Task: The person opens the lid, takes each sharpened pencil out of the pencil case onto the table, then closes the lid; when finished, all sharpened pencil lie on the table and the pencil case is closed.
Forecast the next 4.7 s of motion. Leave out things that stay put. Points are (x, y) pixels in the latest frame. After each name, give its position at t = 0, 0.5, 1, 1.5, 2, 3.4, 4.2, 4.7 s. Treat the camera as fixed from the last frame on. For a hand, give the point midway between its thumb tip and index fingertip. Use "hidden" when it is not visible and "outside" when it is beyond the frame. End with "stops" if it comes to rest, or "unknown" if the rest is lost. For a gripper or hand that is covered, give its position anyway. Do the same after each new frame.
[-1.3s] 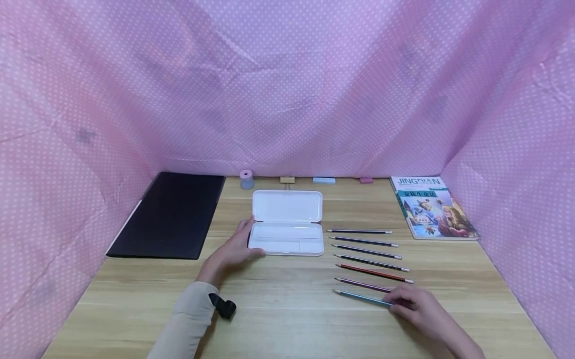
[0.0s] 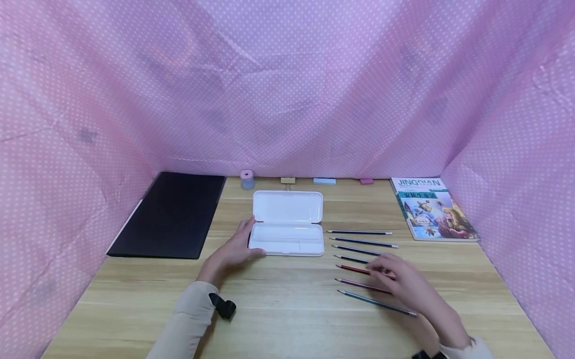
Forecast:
magenta striped pencil: hidden hidden (287, 238) (288, 237) (303, 236) (382, 312) stops
right hand: (369, 274) (307, 247) (295, 237) (297, 239) (320, 238) (402, 324) (401, 318) (376, 264)

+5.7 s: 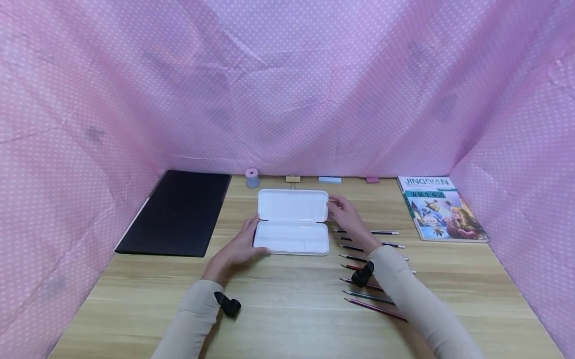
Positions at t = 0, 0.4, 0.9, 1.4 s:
right hand: (326, 200) (329, 204) (323, 228) (321, 234)

